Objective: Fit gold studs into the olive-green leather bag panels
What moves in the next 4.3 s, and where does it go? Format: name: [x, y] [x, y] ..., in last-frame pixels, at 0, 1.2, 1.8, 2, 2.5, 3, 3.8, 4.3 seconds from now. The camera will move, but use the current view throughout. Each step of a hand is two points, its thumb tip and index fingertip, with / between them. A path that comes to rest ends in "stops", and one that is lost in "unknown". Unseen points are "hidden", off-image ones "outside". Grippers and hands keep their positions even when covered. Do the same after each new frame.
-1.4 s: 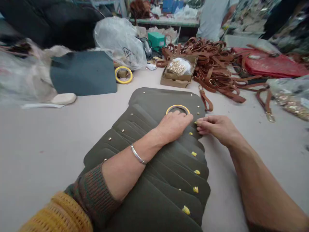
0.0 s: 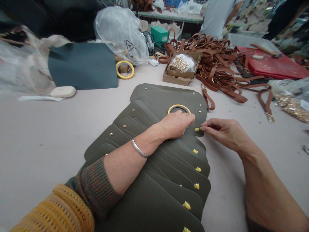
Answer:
yellow tape roll: [179, 112] [186, 112] [181, 112] [187, 109] [178, 111] [177, 111] [179, 109] [179, 107]
left hand: [186, 126]/[190, 124] [194, 121]/[201, 109] [194, 117]/[191, 119] [199, 117]/[196, 119] [187, 121]/[187, 123] [187, 121]/[187, 122] [190, 118]/[187, 119] [187, 118]/[188, 118]
right hand: [202, 128]/[201, 130] [201, 121]/[196, 117] [200, 120]/[196, 120] [202, 117]/[201, 118] [198, 120]/[199, 122] [201, 119]/[203, 119] [195, 129]/[196, 131] [204, 116]/[196, 113]

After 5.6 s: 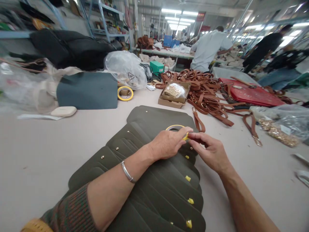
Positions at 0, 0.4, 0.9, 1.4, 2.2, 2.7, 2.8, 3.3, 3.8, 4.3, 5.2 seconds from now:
olive-green leather panel: [157, 125] [157, 125] [157, 125] [157, 125] [157, 131] [157, 132] [157, 132] [155, 134] hidden hidden hidden
left hand: [185, 142]/[192, 130] [184, 142]/[191, 133] [184, 136]/[183, 140] [188, 140]/[188, 142] [183, 141]/[185, 142] [182, 142]/[185, 142] [183, 141]/[185, 142] [188, 141]/[194, 134] [187, 142]/[188, 138] [185, 139]/[184, 139] [180, 140]/[180, 140]
right hand: [191, 141]/[188, 136] [192, 141]/[189, 143] [191, 140]/[188, 142] [196, 138]/[198, 140] [191, 147]/[191, 146] [193, 148]/[191, 150] [193, 147]/[191, 149] [194, 142]/[190, 138] [192, 143]/[189, 143] [195, 136]/[196, 137] [195, 137]/[195, 139]

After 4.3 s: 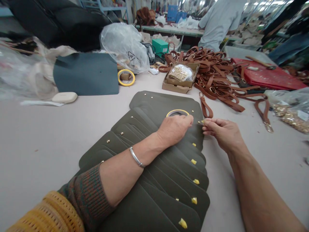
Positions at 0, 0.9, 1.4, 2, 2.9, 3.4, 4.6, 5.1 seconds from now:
yellow tape roll: [178, 117] [176, 116] [175, 114] [172, 111] [159, 115] [161, 119] [154, 120] [160, 120]
olive-green leather panel: [163, 110] [162, 110] [160, 111] [158, 113] [151, 118] [149, 124] hidden hidden
left hand: [190, 125]/[189, 126] [185, 126]/[185, 127] [187, 123]/[188, 123] [182, 119]/[185, 117] [169, 124]/[170, 123] [169, 128]/[172, 129] [168, 133]/[171, 134] [167, 132]/[171, 133]
right hand: [201, 122]/[203, 123] [200, 123]/[200, 126] [198, 122]/[199, 118] [195, 123]/[194, 117] [189, 130]/[186, 128] [188, 132]/[188, 131] [175, 135]/[172, 129] [182, 116]/[178, 110]

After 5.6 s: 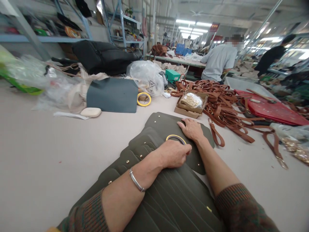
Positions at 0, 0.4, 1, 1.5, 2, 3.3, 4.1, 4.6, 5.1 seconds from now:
yellow tape roll: [176, 142] [181, 140] [195, 145] [193, 145] [189, 147] [184, 150] [184, 151] [184, 148] [200, 149]
stack of olive-green leather panels: [178, 131] [180, 129] [185, 133] stops
olive-green leather panel: hidden hidden [174, 140] [174, 140] [174, 140] [174, 140] [173, 143] [167, 138] [179, 141]
left hand: [184, 154]/[186, 154] [189, 150]/[192, 149] [206, 157]/[210, 145] [203, 157]/[205, 149] [201, 154]/[200, 152] [195, 165]/[196, 165] [197, 167]/[197, 166] [199, 163]/[196, 166] [205, 160]/[208, 159]
right hand: [178, 123]/[181, 120] [192, 127]/[190, 122] [211, 161]/[208, 153] [210, 159]/[205, 157] [208, 157]/[204, 156] [198, 174]/[201, 178] [202, 171]/[200, 171] [199, 172]/[195, 175] [204, 170]/[208, 183]

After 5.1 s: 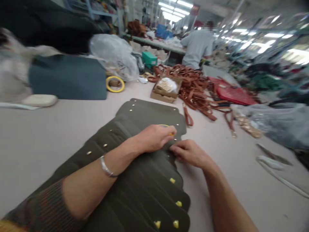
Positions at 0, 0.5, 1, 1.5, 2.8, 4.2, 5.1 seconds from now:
yellow tape roll: [164, 130] [159, 131] [156, 130] [153, 131] [154, 129] [152, 130] [151, 128]
olive-green leather panel: [147, 126] [141, 128] [141, 128] [141, 128] [141, 128] [138, 132] hidden
left hand: [167, 139]/[170, 138] [169, 140]/[171, 130] [167, 136]/[167, 137] [162, 140]/[163, 141] [165, 135]/[166, 135] [164, 134]/[165, 134] [159, 137]/[161, 139]
right hand: [168, 148]/[171, 158] [171, 140]/[168, 138] [172, 139]/[170, 139] [173, 141]/[174, 141] [170, 148]/[170, 151] [172, 134]/[174, 135] [172, 141]/[171, 141]

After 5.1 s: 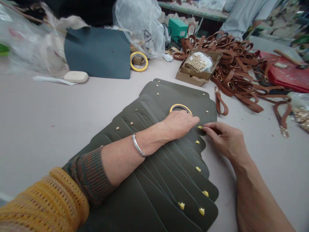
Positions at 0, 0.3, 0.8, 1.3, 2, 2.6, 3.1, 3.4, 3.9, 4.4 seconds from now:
yellow tape roll: [181, 112] [180, 112] [182, 111] [191, 113] [189, 113] [183, 114] [183, 112] [181, 112] [180, 110] [179, 107]
olive-green leather panel: hidden hidden hidden [176, 101] [176, 101] [176, 101] [176, 101] [175, 102] [169, 108] [167, 109]
left hand: [190, 122]/[191, 125] [190, 121]/[191, 124] [189, 120]/[192, 122] [199, 121]/[205, 118] [199, 124]/[202, 120] [195, 122]/[194, 124] [192, 123]/[191, 126] [190, 124]/[190, 125] [190, 120]/[191, 121] [185, 116]/[188, 119]
right hand: [204, 128]/[202, 128] [199, 126]/[197, 127] [198, 125]/[199, 128] [209, 124]/[205, 123] [206, 124]/[203, 125] [214, 120]/[213, 121] [205, 121]/[206, 119] [209, 124]/[208, 125] [201, 130]/[201, 133] [202, 118]/[204, 117]

